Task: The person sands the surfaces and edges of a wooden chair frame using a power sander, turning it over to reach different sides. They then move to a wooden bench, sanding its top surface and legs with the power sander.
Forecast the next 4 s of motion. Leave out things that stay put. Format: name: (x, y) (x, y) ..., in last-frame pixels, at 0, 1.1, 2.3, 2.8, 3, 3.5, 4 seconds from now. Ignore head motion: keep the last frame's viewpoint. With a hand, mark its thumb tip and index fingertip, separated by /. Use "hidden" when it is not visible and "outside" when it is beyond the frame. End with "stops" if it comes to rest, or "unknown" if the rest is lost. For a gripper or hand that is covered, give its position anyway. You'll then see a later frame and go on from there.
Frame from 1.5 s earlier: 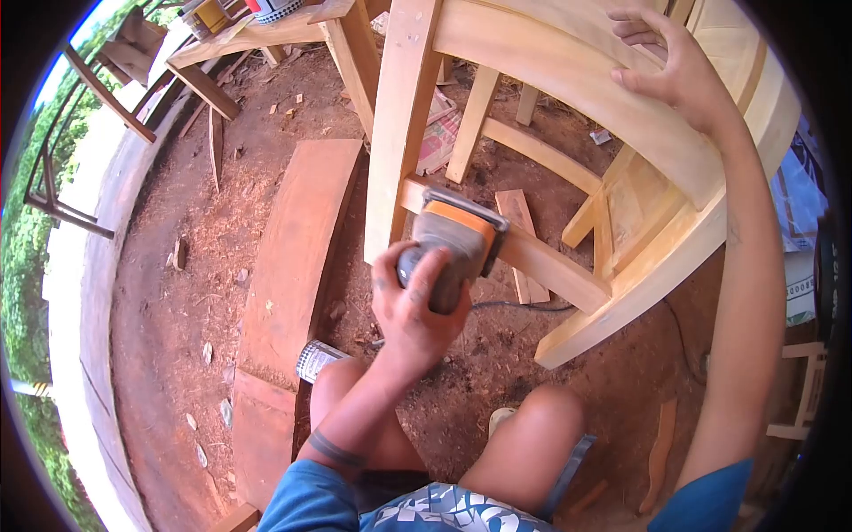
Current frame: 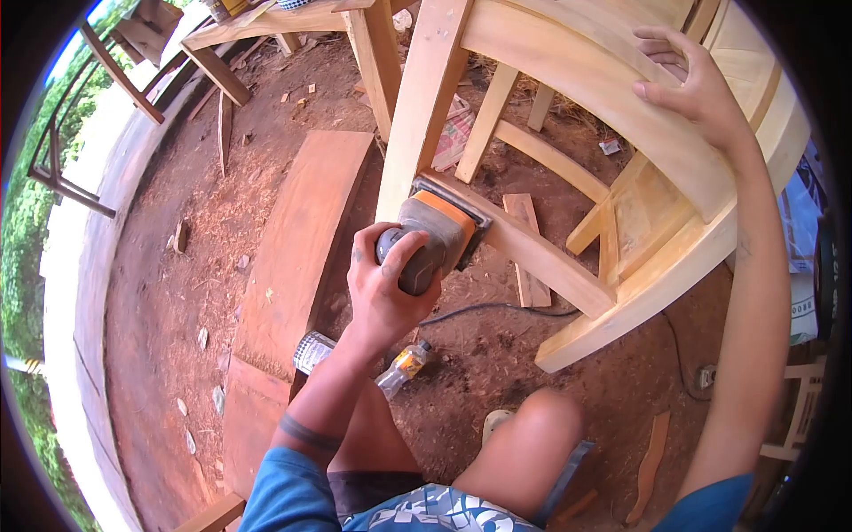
orange and grey power sander: (434, 234) (472, 247) hidden (616, 292) (626, 258) (614, 290) (586, 268)
left hand: (430, 269)/(422, 230) (467, 285)/(465, 248) unknown

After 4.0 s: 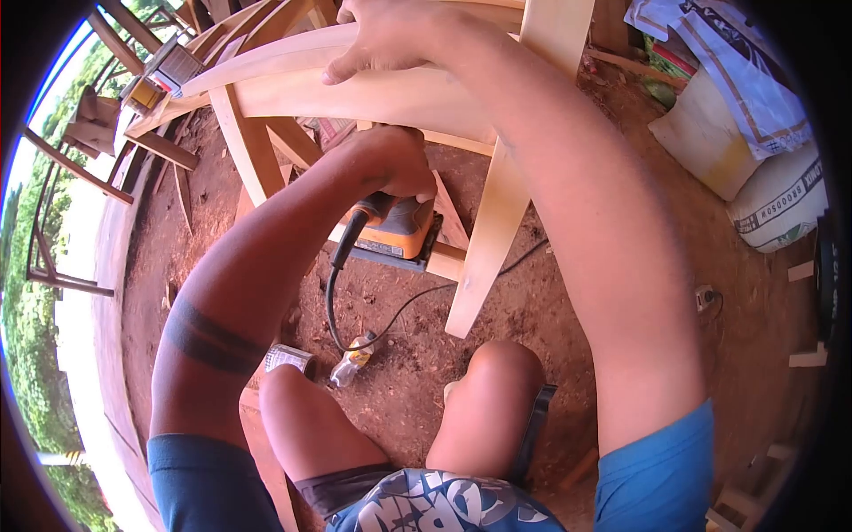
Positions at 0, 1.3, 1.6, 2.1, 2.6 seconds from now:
orange and grey power sander: (397, 223) (435, 226) (431, 220) (391, 207) (301, 185)
left hand: (421, 199)/(408, 176) (462, 184)/(447, 175) (461, 186)/(446, 177) (412, 183)/(399, 168) (315, 166)/(315, 142)
right hand: (332, 77)/(357, 20) (344, 53)/(367, 2) stops

